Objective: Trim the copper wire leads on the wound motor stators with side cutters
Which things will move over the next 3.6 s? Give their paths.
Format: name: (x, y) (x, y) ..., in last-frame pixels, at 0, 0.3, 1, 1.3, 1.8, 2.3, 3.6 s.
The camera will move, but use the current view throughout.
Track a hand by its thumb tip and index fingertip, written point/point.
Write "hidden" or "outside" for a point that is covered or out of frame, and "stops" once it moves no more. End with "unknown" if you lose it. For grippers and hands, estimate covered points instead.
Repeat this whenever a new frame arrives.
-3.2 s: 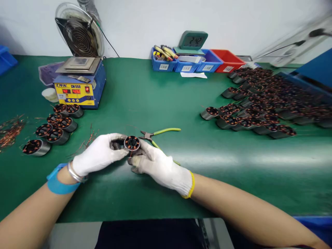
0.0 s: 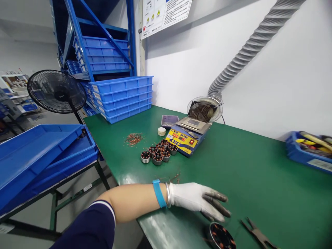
copper-wound motor stator: (222, 237) (222, 237) (222, 237) (222, 237) (222, 237) (222, 237) outside
green-handled side cutters: (262, 239) (262, 239) outside outside outside (264, 246) outside
left hand: (229, 239)/(229, 203) (230, 245)/(234, 212) (237, 231)/(231, 206) (236, 231)/(233, 208) (237, 232)/(233, 209) (237, 233)/(232, 205) (206, 183)/(197, 163)

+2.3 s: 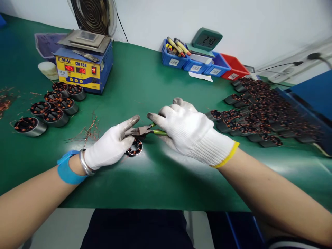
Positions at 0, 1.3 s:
copper-wound motor stator: (134, 147) (180, 117)
green-handled side cutters: (154, 131) (164, 143)
left hand: (140, 137)/(138, 116) (115, 113)/(103, 95)
right hand: (160, 131)/(151, 115) (178, 121)/(178, 120)

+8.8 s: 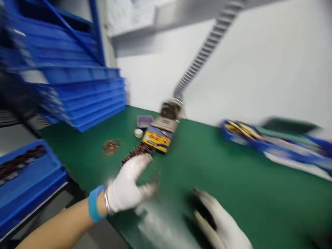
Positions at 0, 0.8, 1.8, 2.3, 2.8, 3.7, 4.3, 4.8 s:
copper-wound motor stator: hidden (129, 167) (205, 221) (206, 220) (206, 220) (202, 217) stops
left hand: (151, 184)/(148, 159) (135, 169)/(120, 153) (217, 232)/(204, 212) (215, 229)/(204, 211) (214, 229)/(204, 192) (209, 227)/(205, 191) (215, 234)/(208, 204) (211, 225)/(210, 211)
right hand: (199, 217)/(196, 197) (222, 225)/(218, 204) (223, 226)/(229, 237) (219, 215)/(224, 225) (220, 220)/(217, 212) (244, 238)/(244, 230) (214, 233)/(212, 228) (239, 235)/(236, 226)

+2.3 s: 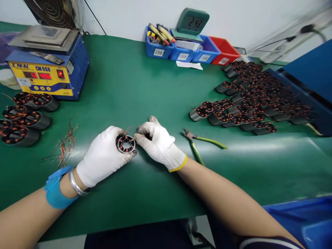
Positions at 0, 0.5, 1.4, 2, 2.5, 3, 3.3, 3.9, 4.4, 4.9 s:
left hand: (132, 147)/(124, 137) (130, 149)/(123, 120) (127, 149)/(124, 119) (130, 153)/(126, 130) (127, 148)/(127, 135) (126, 148)/(128, 132) (127, 150)/(129, 135) (128, 149)/(130, 146) (128, 149)/(131, 146) (128, 153)/(129, 147)
right hand: (134, 134)/(138, 139) (133, 139)/(134, 131) (148, 143)/(148, 137) (130, 152)/(131, 148) (146, 142)/(146, 135) (155, 139)/(155, 134) (129, 145)/(138, 154) (141, 143)/(153, 152) (142, 150)/(145, 147) (127, 152)/(132, 159)

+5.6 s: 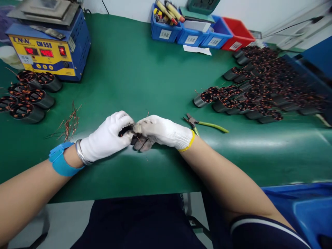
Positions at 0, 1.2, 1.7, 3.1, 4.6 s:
copper-wound motor stator: (127, 131) (130, 118) (132, 127) (132, 129) (120, 129)
left hand: (129, 132)/(131, 131) (128, 135)/(124, 114) (127, 119)/(131, 129) (128, 129)/(129, 100) (123, 111)/(126, 137)
right hand: (128, 132)/(134, 136) (141, 124)/(141, 127) (142, 127)/(145, 129) (141, 127)/(143, 131) (146, 127)/(135, 127)

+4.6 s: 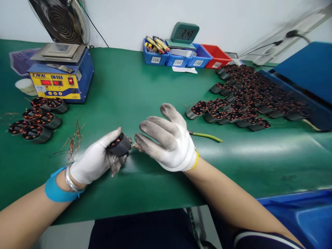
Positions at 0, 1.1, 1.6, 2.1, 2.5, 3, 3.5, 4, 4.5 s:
green-handled side cutters: (196, 134) (196, 134) (196, 134) (196, 134) (196, 134) (175, 143) (159, 147) (152, 144) (136, 146)
copper-wound motor stator: (120, 145) (121, 151) (110, 141) (119, 144) (119, 140) (116, 138) (114, 137) (114, 136) (116, 138)
left hand: (123, 129)/(126, 152) (128, 131)/(130, 153) (110, 120)/(123, 137) (124, 132)/(126, 136) (128, 143)/(119, 135) (120, 142)/(121, 140) (122, 135)/(120, 140) (123, 135)/(122, 139) (122, 135)/(125, 138)
right hand: (142, 142)/(133, 143) (144, 142)/(138, 141) (141, 149)/(140, 136) (138, 146)/(127, 144) (158, 129)/(152, 130) (171, 160)/(177, 145) (177, 162)/(173, 144) (147, 156)/(139, 145) (137, 161)/(133, 153)

